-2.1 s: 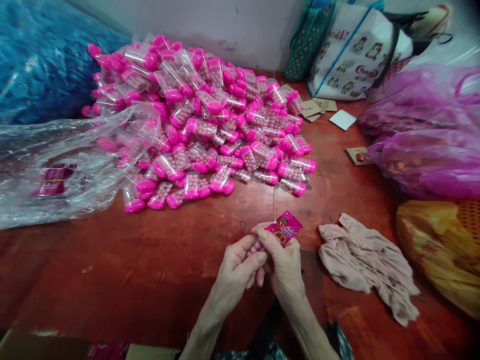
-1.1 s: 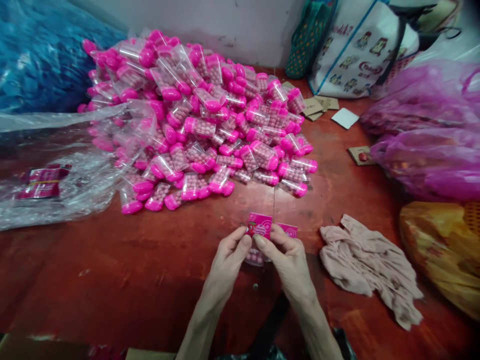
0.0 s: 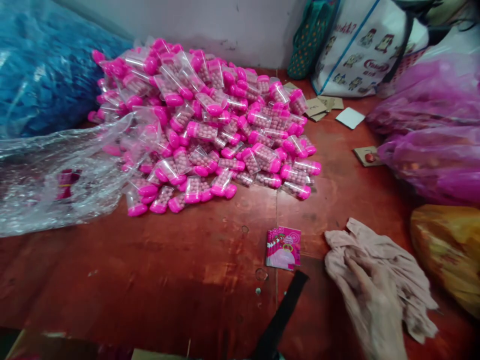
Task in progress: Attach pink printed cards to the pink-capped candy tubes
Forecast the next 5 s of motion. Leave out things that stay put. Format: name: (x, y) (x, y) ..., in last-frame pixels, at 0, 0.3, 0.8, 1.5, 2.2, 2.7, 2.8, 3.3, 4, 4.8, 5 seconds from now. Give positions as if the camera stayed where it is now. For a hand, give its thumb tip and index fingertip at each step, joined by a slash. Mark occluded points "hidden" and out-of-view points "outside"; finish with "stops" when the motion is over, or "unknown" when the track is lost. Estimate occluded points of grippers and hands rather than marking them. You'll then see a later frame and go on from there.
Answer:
pink-capped candy tube: hidden hidden hidden (189, 240) (181, 262) (181, 262) (181, 262) (181, 262) (191, 247) (189, 240) (189, 240)
heap of pink-capped candy tubes: (206, 126) (206, 126) (210, 127) (206, 137) (205, 142) (204, 147) (203, 146) (214, 139) stops
right hand: (339, 273)/(338, 260) (339, 256)/(337, 256) (343, 208)/(344, 202) (261, 187)/(271, 171) (248, 146)/(262, 131) (245, 168)/(253, 147) (251, 169)/(257, 147) (286, 252)/(291, 240) (289, 251)/(286, 236) (292, 263)/(289, 262) (292, 262)/(288, 276)

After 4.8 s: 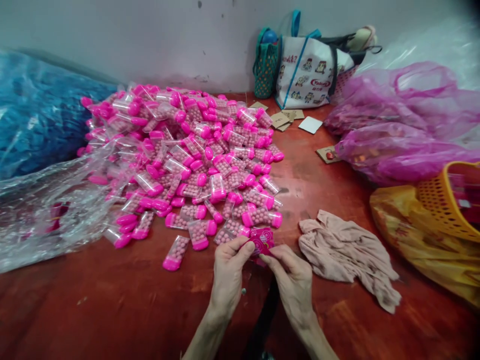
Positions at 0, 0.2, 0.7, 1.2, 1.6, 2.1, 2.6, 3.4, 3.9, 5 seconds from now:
pink printed card sleeve: (260, 244) (258, 245) (251, 246) (248, 247) (247, 249) (246, 251) (242, 251) (204, 240) (202, 246) (216, 239)
pink-capped candy tube: (229, 231) (229, 231) (229, 231) (229, 231) (229, 231) (229, 231) (229, 231) (229, 231) (202, 255) (228, 242)
left hand: (257, 243)/(259, 238) (254, 242)/(255, 240) (248, 241)/(245, 243) (244, 243)/(241, 253) (241, 247)/(242, 249) (243, 248)/(243, 259) (242, 249)/(240, 251) (197, 236)/(190, 234) (195, 235)/(193, 233) (206, 232)/(202, 230)
right hand: (265, 257)/(263, 256) (264, 255)/(261, 268) (251, 257)/(253, 258) (255, 255)/(247, 258) (246, 255)/(249, 255) (252, 252)/(245, 252) (249, 250)/(243, 247) (236, 244)/(235, 240) (235, 278)/(217, 256) (237, 257)/(246, 245)

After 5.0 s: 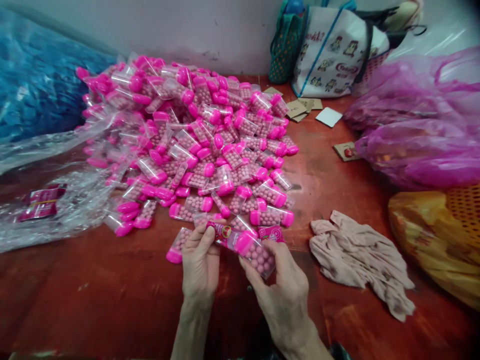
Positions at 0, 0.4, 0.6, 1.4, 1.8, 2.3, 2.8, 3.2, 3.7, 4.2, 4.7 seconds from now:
pink printed card sleeve: (225, 236) (228, 235) (226, 232) (227, 227) (229, 222) (229, 224) (237, 221) (237, 213) (253, 224) (257, 221) (247, 211)
pink-capped candy tube: (255, 254) (257, 251) (254, 249) (253, 249) (260, 245) (261, 247) (264, 246) (251, 242) (251, 252) (252, 252) (255, 244)
left hand: (214, 228)/(208, 225) (218, 226)/(216, 222) (222, 226)/(216, 215) (230, 220)/(232, 206) (240, 223)/(255, 218) (241, 224)/(256, 229) (247, 235)/(261, 234) (251, 238)/(256, 229) (258, 249)/(261, 240) (256, 241)/(257, 241) (247, 232)/(248, 231)
right hand: (248, 257)/(259, 246) (249, 261)/(258, 246) (250, 255)/(257, 243) (248, 257)/(257, 243) (256, 253)/(264, 240) (256, 254)/(265, 242) (255, 254)/(269, 243) (250, 256)/(265, 228) (244, 265)/(257, 231) stops

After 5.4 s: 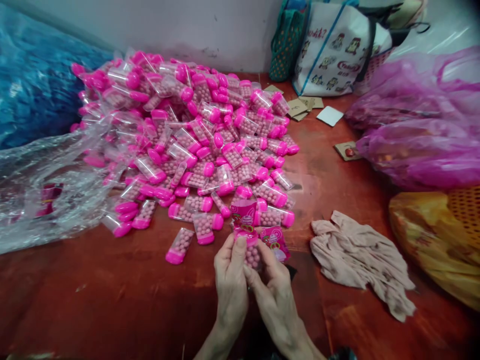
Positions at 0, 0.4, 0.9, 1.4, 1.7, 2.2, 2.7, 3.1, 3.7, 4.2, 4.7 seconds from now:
pink printed card sleeve: (244, 216) (249, 216) (263, 217) (268, 218) (270, 218) (264, 215) (257, 214) (269, 216) (260, 233) (237, 248) (236, 242)
pink-capped candy tube: (250, 249) (251, 250) (255, 250) (255, 247) (254, 246) (254, 245) (248, 240) (252, 242) (240, 257) (230, 264) (230, 264)
left hand: (245, 237)/(250, 247) (257, 247)/(259, 244) (263, 255)/(263, 250) (263, 248)/(260, 238) (261, 248)/(258, 240) (257, 240)/(256, 234) (250, 236)/(250, 234) (260, 244)/(259, 234) (237, 255)/(240, 246) (229, 233)/(225, 226) (227, 235)/(223, 230)
right hand: (247, 266)/(254, 240) (250, 263)/(248, 244) (266, 244)/(264, 233) (269, 246)/(264, 240) (269, 238)/(262, 238) (270, 242)/(262, 250) (267, 242)/(261, 232) (269, 236)/(270, 238) (267, 241)/(269, 252) (245, 265)/(251, 254) (247, 264)/(246, 244)

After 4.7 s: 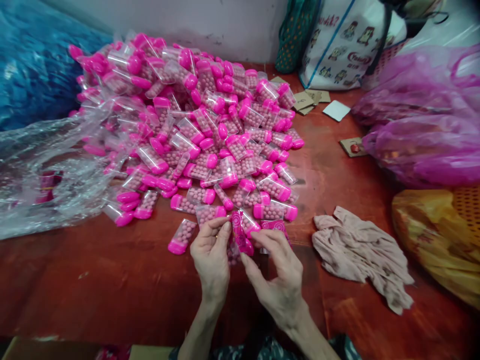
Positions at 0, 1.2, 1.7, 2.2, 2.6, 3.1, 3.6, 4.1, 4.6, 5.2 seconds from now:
pink printed card sleeve: (239, 233) (227, 231) (233, 237) (211, 231) (200, 230) (205, 231) (217, 233) (216, 237) (219, 240) (220, 232)
pink-capped candy tube: (237, 252) (237, 252) (237, 252) (231, 253) (226, 243) (243, 242) (242, 245) (241, 248) (243, 253) (248, 243)
left hand: (230, 226)/(226, 221) (221, 223)/(219, 225) (222, 223)/(222, 226) (199, 222)/(198, 223) (187, 222)/(190, 221) (192, 222)/(193, 222) (209, 225)/(209, 225) (210, 227)/(214, 224) (212, 226)/(217, 223) (222, 235)/(225, 223)
right hand: (250, 255)/(250, 235) (274, 238)/(273, 220) (244, 252)/(239, 258) (222, 283)/(225, 267) (228, 255)/(235, 244) (245, 247)/(243, 247) (247, 246)/(244, 246) (246, 249)/(241, 244) (247, 253)/(242, 249) (252, 243)/(247, 241)

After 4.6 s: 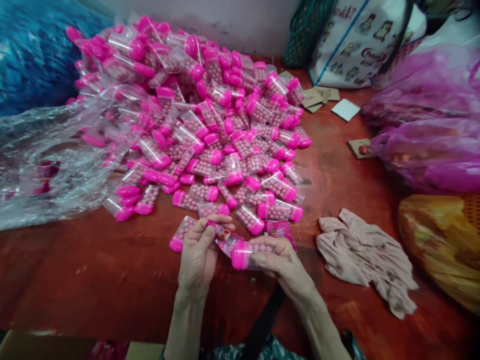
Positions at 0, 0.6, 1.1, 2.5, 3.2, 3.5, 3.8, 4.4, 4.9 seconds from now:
pink printed card sleeve: (224, 240) (225, 232) (223, 231) (219, 250) (234, 221) (238, 218) (242, 211) (275, 217) (296, 231)
pink-capped candy tube: (251, 256) (256, 245) (252, 244) (253, 263) (262, 243) (262, 247) (250, 246) (263, 252) (263, 254)
left hand: (217, 225)/(222, 222) (227, 235)/(230, 222) (228, 238)/(233, 224) (234, 276)/(240, 249) (248, 238)/(244, 227) (251, 239)/(251, 229) (246, 233)/(245, 224) (268, 252)/(270, 249) (270, 255)/(273, 253)
right hand: (253, 254)/(247, 250) (258, 244)/(252, 241) (256, 243)/(250, 241) (247, 265)/(241, 246) (255, 246)/(256, 228) (252, 249)/(258, 228) (256, 251)/(258, 224) (272, 238)/(267, 235) (276, 241)/(274, 234)

